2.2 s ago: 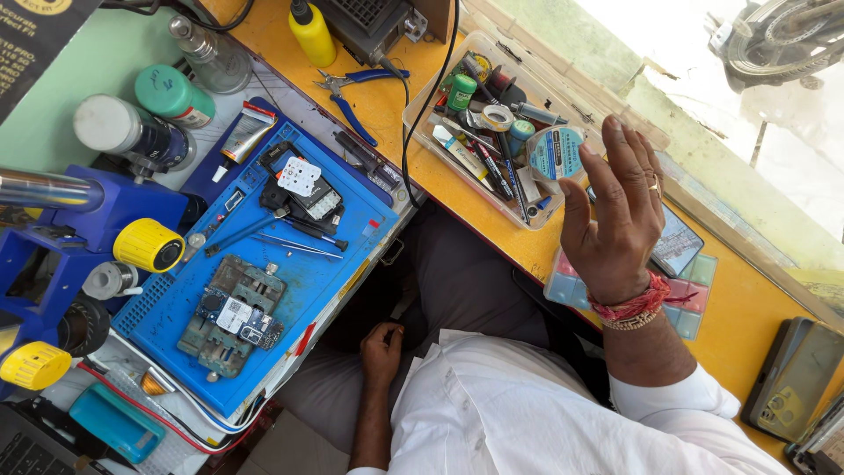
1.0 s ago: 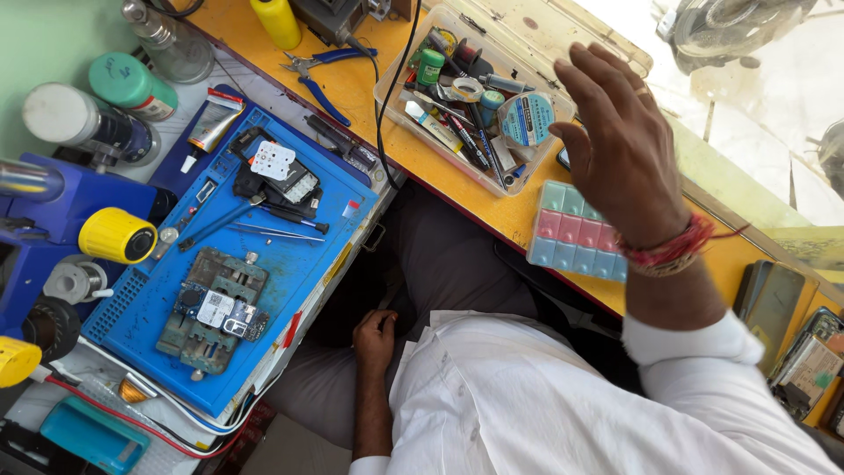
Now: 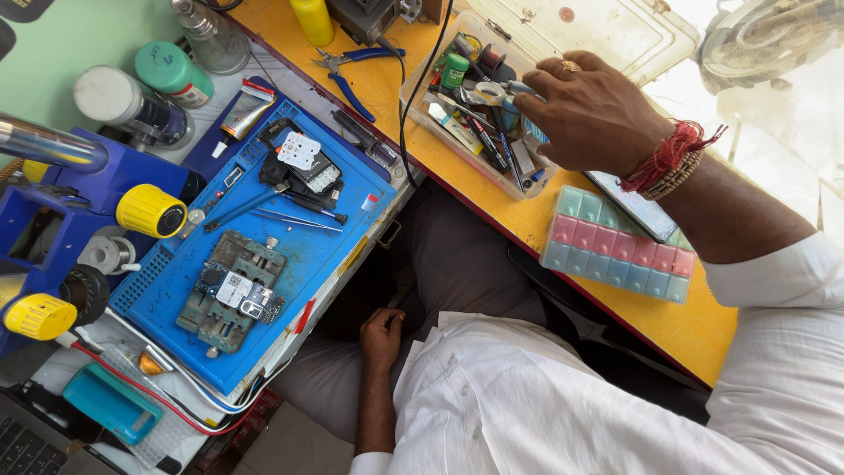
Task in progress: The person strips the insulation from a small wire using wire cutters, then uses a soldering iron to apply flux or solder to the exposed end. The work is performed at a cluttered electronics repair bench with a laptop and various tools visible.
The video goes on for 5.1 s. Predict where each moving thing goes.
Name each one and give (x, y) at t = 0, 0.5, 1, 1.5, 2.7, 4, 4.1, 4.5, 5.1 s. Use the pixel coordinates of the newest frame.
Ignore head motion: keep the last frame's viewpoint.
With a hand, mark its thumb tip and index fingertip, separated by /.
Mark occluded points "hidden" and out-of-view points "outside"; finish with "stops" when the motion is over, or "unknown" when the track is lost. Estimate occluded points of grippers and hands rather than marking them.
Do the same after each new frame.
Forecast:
right hand: (539, 151)/(519, 94) (512, 137)/(469, 127) (505, 144)/(503, 115) (513, 139)/(510, 120) (515, 101)/(493, 68) (539, 55)/(526, 53) (549, 70)/(536, 68) (548, 85)/(546, 93) (521, 74)/(547, 82)

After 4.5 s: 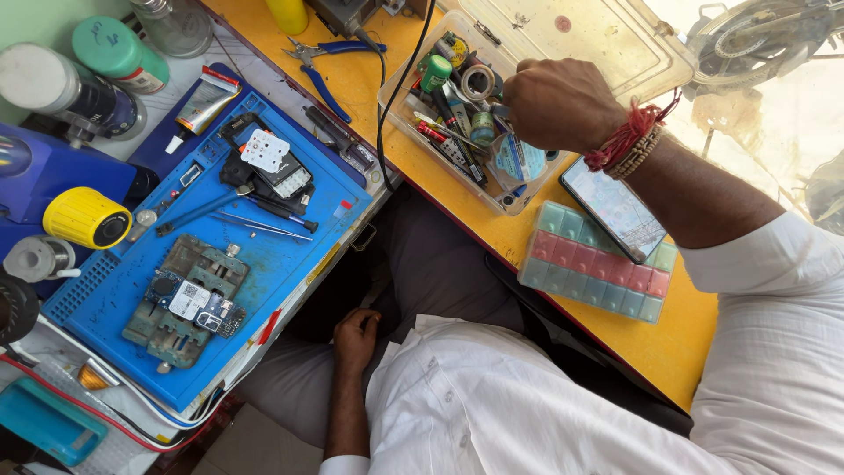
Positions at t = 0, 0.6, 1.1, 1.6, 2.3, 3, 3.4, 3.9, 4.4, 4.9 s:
green-handled scalpel: hidden hidden (536, 70) (550, 73) (289, 261) (327, 249) (286, 250) (260, 244) (304, 241) (341, 238)
grey PCB holder with phone circuit board: (186, 302) (186, 302) (186, 302) (186, 302) (186, 302) (186, 302) (186, 302) (213, 318) (205, 299) (205, 299)
tiny silver component: hidden hidden hidden hidden hidden hidden (261, 386) (232, 375) hidden hidden
round spool with light blue label: (520, 156) (514, 157) (496, 148) stops
left hand: (375, 316)/(376, 313) (377, 315)/(378, 311) (376, 316)/(378, 312) (378, 313)/(380, 311) (393, 310)/(392, 310) (322, 363)/(315, 364) (255, 383)/(254, 377) (228, 375)/(227, 371) (277, 338)/(267, 338) (287, 274)/(274, 271)
right hand: (529, 101)/(526, 108) (502, 88)/(528, 98) (554, 61)/(562, 60) (572, 71)/(589, 73) (286, 276)/(292, 258) (305, 262)/(299, 254) (293, 276)/(280, 270) (278, 265)/(263, 269) (305, 242)/(281, 227) (331, 240)/(332, 235)

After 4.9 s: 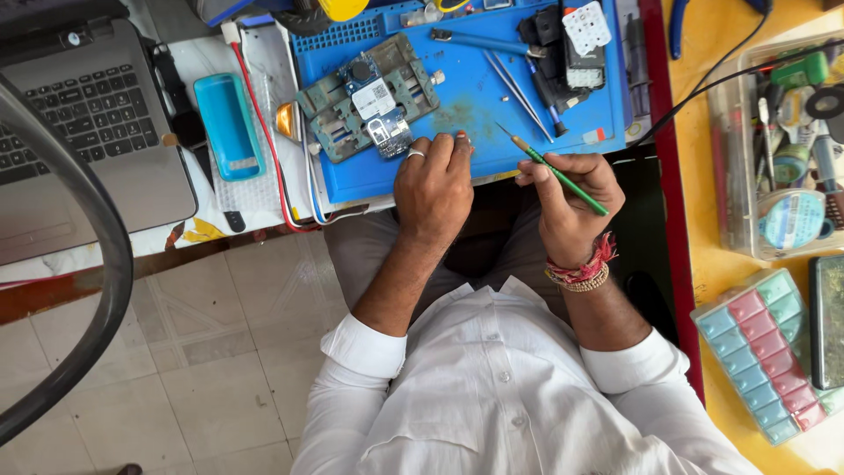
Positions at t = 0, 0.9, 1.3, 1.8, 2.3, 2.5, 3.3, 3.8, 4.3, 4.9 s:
green-handled scalpel: (555, 172) (536, 214) (572, 205) (504, 146) (533, 179) (526, 187) (547, 176) (556, 173) (520, 196) (514, 193)
left hand: (467, 150)/(462, 138) (466, 194)/(471, 192) (458, 179)/(454, 177) (462, 169)/(463, 143) (461, 166)/(458, 157) stops
right hand: (544, 164)/(550, 161) (525, 209)/(530, 201) (555, 197)/(549, 188) (488, 156)/(491, 158) (516, 171)/(521, 141) (512, 174)/(519, 171) (539, 159)/(542, 169) (539, 159)/(546, 154) (496, 172)/(509, 179) (495, 175)/(502, 179)

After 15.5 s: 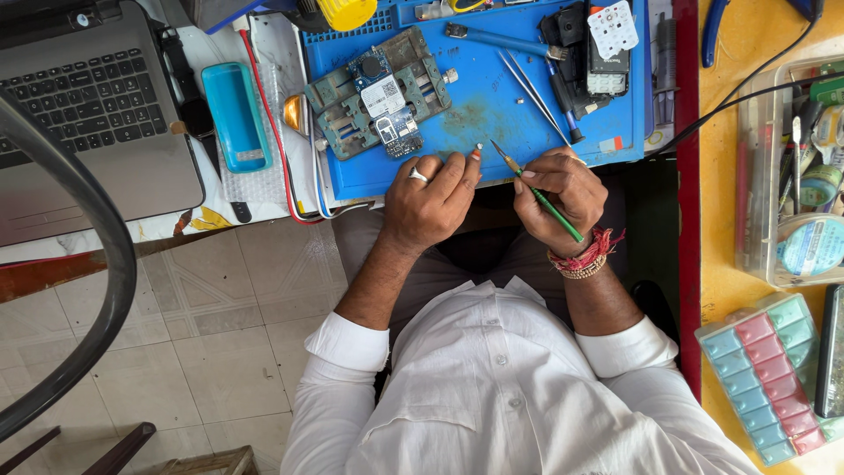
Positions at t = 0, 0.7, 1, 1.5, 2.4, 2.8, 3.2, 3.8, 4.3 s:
green-handled scalpel: (538, 194) (543, 190) (585, 196) (653, 225) (659, 212) (746, 218) (760, 216) (715, 207) (408, 138)
left hand: (478, 169)/(476, 153) (482, 179)/(478, 161) (486, 259)/(483, 249) (455, 274)/(451, 275) (471, 281)/(465, 274) (475, 283)/(456, 280) (475, 276)/(457, 271) (488, 282)/(472, 277) (488, 284)/(472, 279)
right hand: (517, 173)/(531, 179) (523, 172)/(537, 174) (563, 182)/(580, 185) (647, 210)/(647, 209) (660, 201)/(654, 196) (749, 201)/(749, 195) (749, 200)/(767, 194) (705, 193)/(711, 183) (388, 142)/(381, 123)

